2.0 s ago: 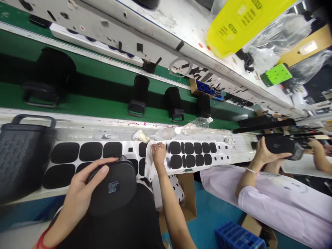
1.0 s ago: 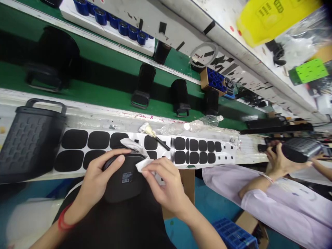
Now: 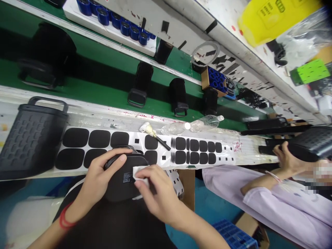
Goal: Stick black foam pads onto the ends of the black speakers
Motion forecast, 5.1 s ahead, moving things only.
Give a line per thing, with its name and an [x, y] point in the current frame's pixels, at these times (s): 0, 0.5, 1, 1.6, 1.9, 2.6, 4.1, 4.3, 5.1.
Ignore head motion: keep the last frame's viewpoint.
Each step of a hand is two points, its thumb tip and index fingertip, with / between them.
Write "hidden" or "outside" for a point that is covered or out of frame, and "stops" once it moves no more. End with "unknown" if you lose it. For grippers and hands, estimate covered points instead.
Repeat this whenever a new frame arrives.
black speaker with handle: [123, 176] [128, 178] [125, 175] [122, 172] [124, 173] [149, 154] [148, 156] [137, 152] [134, 153]
white wiping cloth: [140, 174] [147, 184] [151, 179] [149, 146] [153, 144] stops
left hand: [128, 155]/[131, 151] [133, 158]/[136, 155] [125, 154]/[128, 150] [119, 149]/[125, 145] [119, 156]/[126, 153] [126, 152]/[129, 129] unknown
right hand: [140, 179]/[137, 177] [154, 186]/[152, 194] [151, 185]/[153, 191] [152, 151]/[150, 141] [143, 155]/[125, 157] unknown

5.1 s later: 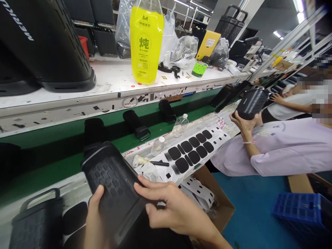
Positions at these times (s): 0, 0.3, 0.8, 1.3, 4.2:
left hand: [110, 185]/[121, 180] [110, 186]/[121, 180] [111, 187]/[119, 182] [109, 186]/[120, 183] [101, 183]/[120, 173]
right hand: [143, 215]/[131, 183] [143, 218]/[131, 184] [144, 216]/[131, 186] [143, 225]/[129, 190] [124, 179]/[122, 162]

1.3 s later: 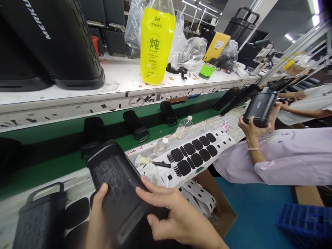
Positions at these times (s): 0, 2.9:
left hand: [113, 184]/[123, 181] [105, 180]/[123, 172]
right hand: [145, 225]/[133, 189] [127, 178]/[126, 161]

